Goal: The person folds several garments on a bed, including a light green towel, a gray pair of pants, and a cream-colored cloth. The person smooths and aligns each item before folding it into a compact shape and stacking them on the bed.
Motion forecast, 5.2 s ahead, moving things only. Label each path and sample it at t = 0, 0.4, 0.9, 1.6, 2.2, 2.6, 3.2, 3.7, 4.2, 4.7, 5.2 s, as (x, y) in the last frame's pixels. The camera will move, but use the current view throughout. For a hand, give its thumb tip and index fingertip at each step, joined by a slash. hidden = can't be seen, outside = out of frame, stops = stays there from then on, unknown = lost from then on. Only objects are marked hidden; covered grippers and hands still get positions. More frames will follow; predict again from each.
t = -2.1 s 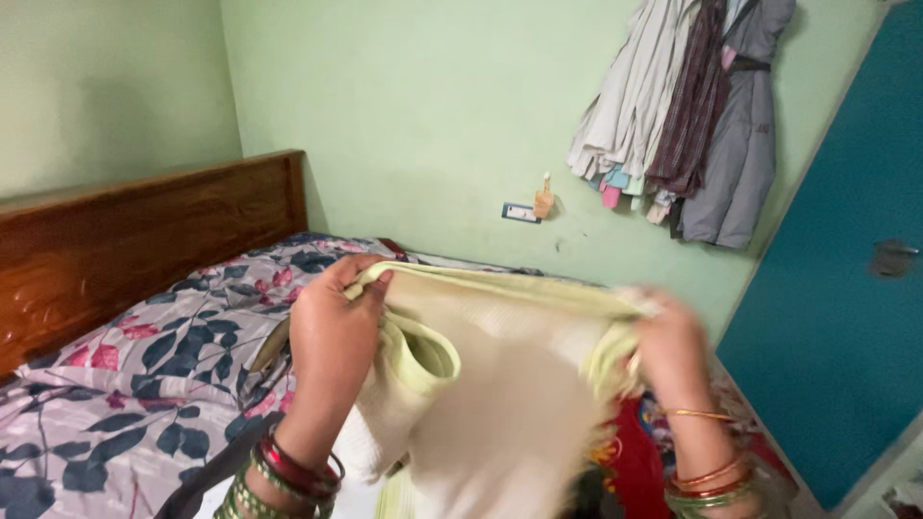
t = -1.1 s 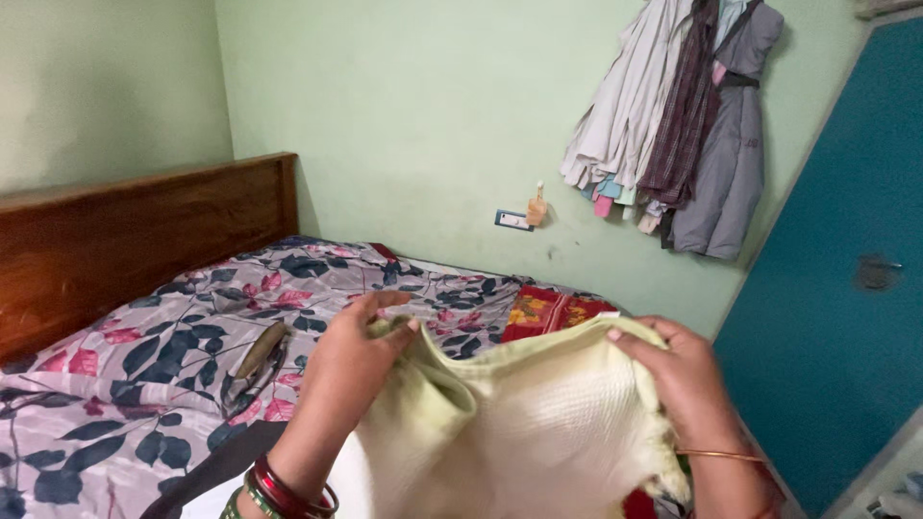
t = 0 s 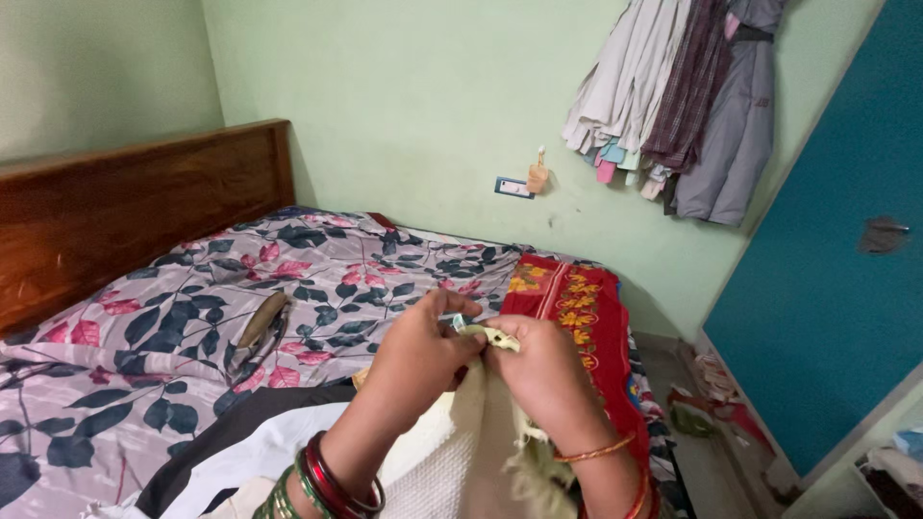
light green fringed towel: (469, 447) (464, 439) (471, 436) (487, 435) (591, 360) (584, 312) (544, 346) (509, 340) (483, 380) (575, 462) (558, 419)
left hand: (482, 339)/(477, 315) (481, 336)/(476, 313) (479, 349)/(486, 305) (503, 365)/(481, 323) (470, 320)/(460, 296) (465, 187)/(446, 160) (557, 287)/(545, 250) (535, 229)/(510, 227) (464, 230)/(455, 223) (477, 372)/(475, 332) (461, 347)/(431, 385)
right hand: (486, 346)/(481, 328) (483, 341)/(470, 341) (489, 364)/(470, 329) (525, 325)/(515, 309) (732, 263)/(724, 245) (782, 242)/(791, 221) (547, 259)/(547, 239) (523, 384)/(534, 331) (551, 385)/(541, 375) (586, 334)/(575, 335) (652, 316)/(636, 306)

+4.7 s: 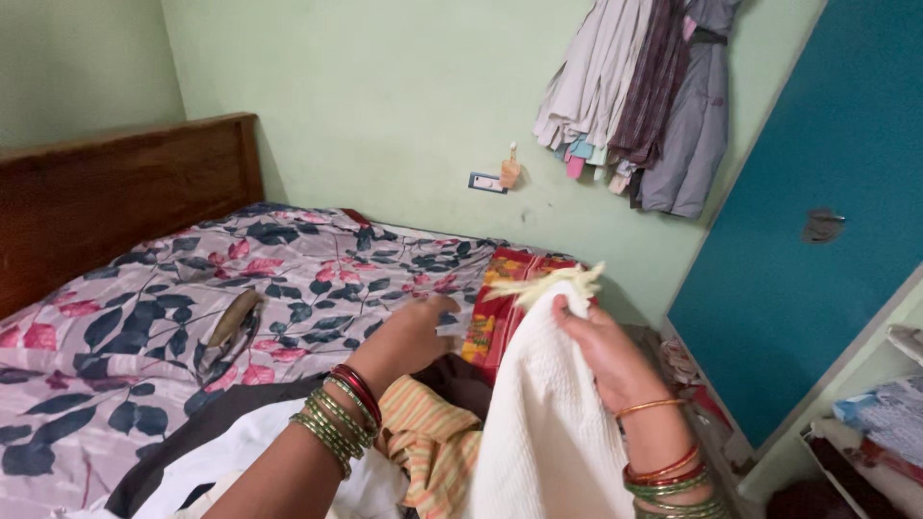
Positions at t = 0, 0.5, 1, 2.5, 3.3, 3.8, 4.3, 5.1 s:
light green fringed towel: (548, 418) (532, 380) (522, 416) (460, 349) (408, 409) (511, 418) (545, 418) (564, 388)
left hand: (456, 342)/(454, 305) (441, 320)/(412, 359) (429, 318)/(431, 294) (370, 247)/(367, 245) (467, 348)/(463, 327) (420, 404)/(442, 371) (461, 358)/(518, 293) (484, 303)/(499, 293)
right hand: (557, 302)/(547, 305) (615, 280)/(601, 273) (617, 318)/(616, 288) (592, 278)/(604, 273) (445, 381)/(460, 340) (549, 336)/(551, 326) (652, 331)/(645, 327) (675, 314)/(651, 309)

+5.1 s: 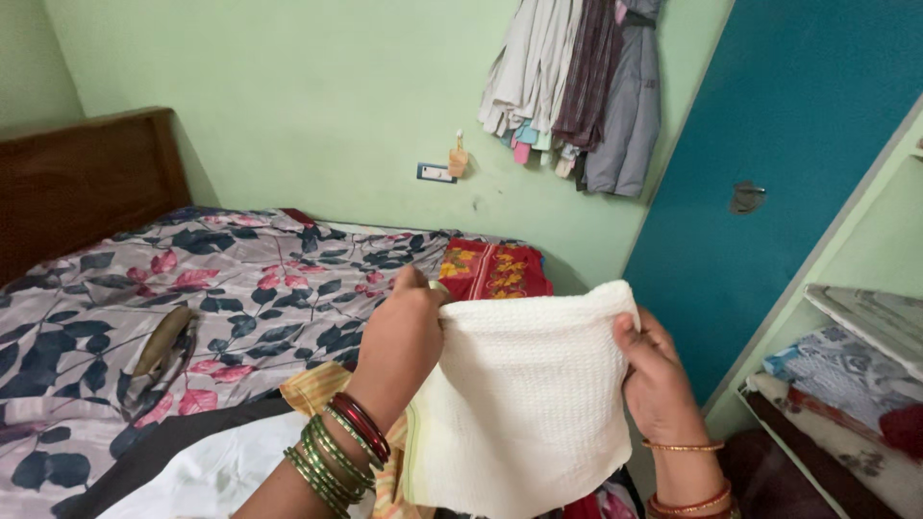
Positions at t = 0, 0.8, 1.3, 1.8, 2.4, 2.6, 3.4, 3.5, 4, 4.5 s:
light green fringed towel: (519, 404) (495, 434) (509, 475) outside outside outside outside outside outside outside
left hand: (427, 319)/(443, 306) (502, 390)/(497, 394) (524, 399)/(527, 353) (554, 498)/(566, 445) (459, 512)/(455, 475) outside/(446, 472) (475, 487)/(475, 477) (490, 487)/(489, 475) outside outside
right hand: (626, 314)/(601, 309) (526, 412)/(516, 362) (555, 468)/(536, 427) outside/(605, 487) outside/(525, 487) outside/(527, 512) (511, 515)/(514, 460) outside/(514, 459) outside outside

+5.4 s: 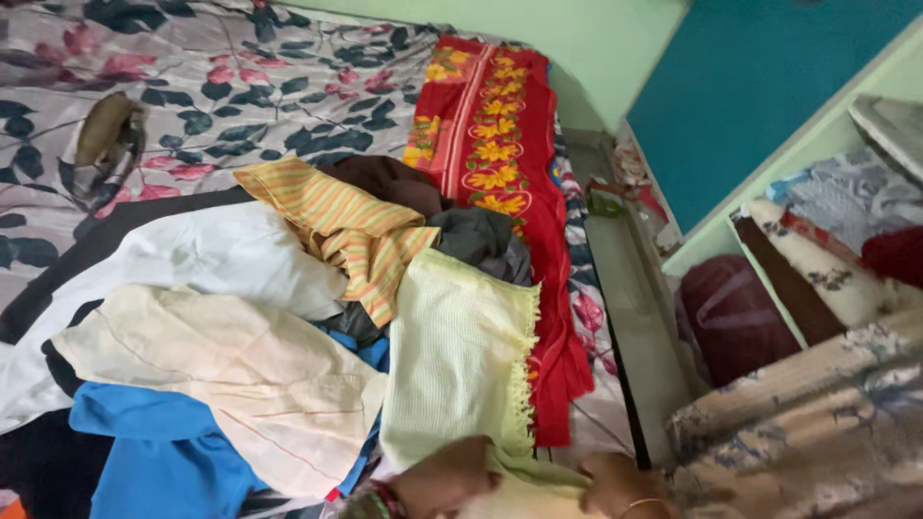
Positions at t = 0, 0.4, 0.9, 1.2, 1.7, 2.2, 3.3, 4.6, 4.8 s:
light green fringed towel: (461, 382) (470, 357) (474, 362) (481, 359) (486, 354) (478, 365) (463, 350) (458, 383) (459, 408)
left hand: (505, 479)/(510, 465) (437, 353)/(437, 338) (432, 347)/(403, 308) (443, 369)/(410, 344) (430, 395)/(419, 361) (415, 432)/(396, 419) (418, 343)/(400, 309) (431, 315)/(449, 314) (423, 349)/(438, 351)
right hand: (587, 494)/(588, 476) (534, 372)/(538, 354) (521, 395)/(523, 388) (548, 420)/(554, 422) (562, 394)/(554, 398) (545, 432)/(554, 446) (492, 394)/(504, 381) (517, 355)/(509, 334) (543, 389)/(533, 359)

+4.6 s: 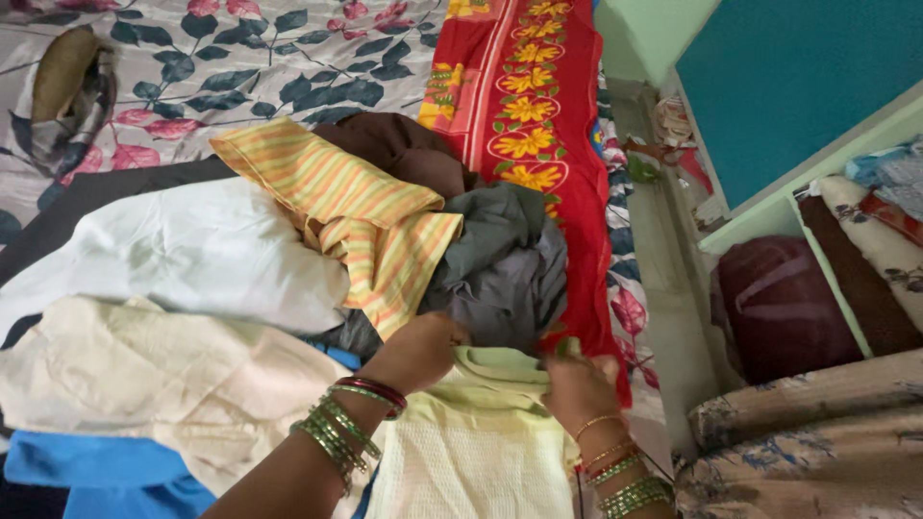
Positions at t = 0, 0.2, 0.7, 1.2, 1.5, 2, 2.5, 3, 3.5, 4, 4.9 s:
light green fringed towel: (476, 432) (475, 465) (490, 474) (492, 451) (499, 463) (541, 429) (625, 403) (634, 472) (566, 452) (620, 412) (592, 392)
left hand: (445, 348)/(467, 346) (434, 396)/(453, 396) (403, 477)/(397, 462) (432, 467)/(382, 430) (448, 470)/(412, 433) (559, 399)/(537, 385) (623, 351)/(590, 345) (621, 479)/(601, 438) (535, 395)/(494, 384) (582, 413)/(594, 372) (606, 352)/(605, 322)
right hand: (549, 395)/(540, 365) (581, 443)/(570, 403) outside/(525, 504) outside/(514, 473) (535, 487)/(538, 476) (552, 484)/(554, 435) (656, 447)/(658, 413) (788, 431)/(705, 400) (636, 456)/(605, 457) (672, 454)/(677, 413) (622, 352)/(625, 329)

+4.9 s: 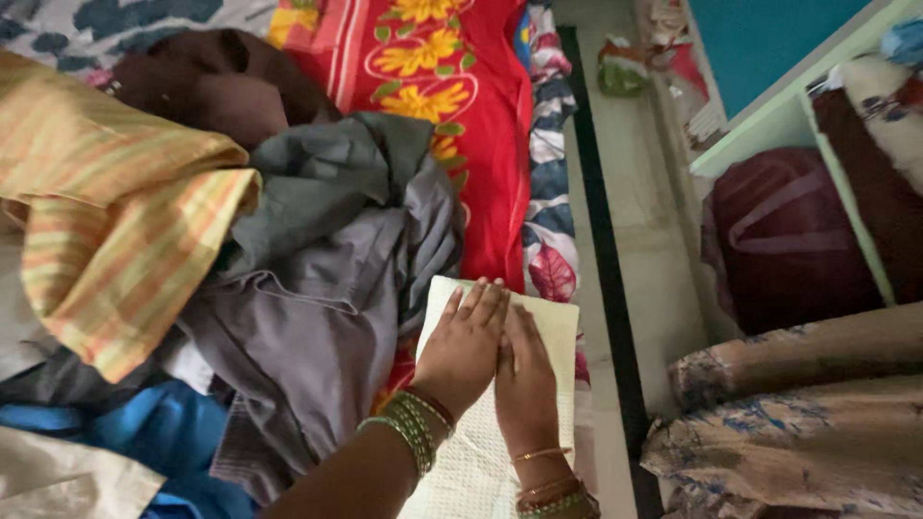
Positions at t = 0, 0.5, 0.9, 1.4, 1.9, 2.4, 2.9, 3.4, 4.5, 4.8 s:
gray pants: (325, 324) (325, 324) (325, 324) (325, 324) (346, 319) (337, 305) (185, 361) outside hidden hidden
left hand: (495, 337)/(497, 294) (495, 314)/(474, 267) (513, 398)/(514, 345) (340, 373)/(331, 322) (268, 398)/(240, 368) (307, 368)/(321, 362) (113, 193)/(140, 172) unknown
right hand: (505, 340)/(516, 306) (518, 316)/(554, 288) (515, 394)/(539, 353) (531, 382)/(569, 357) (361, 404)/(365, 384) (233, 435)/(234, 393) outside unknown

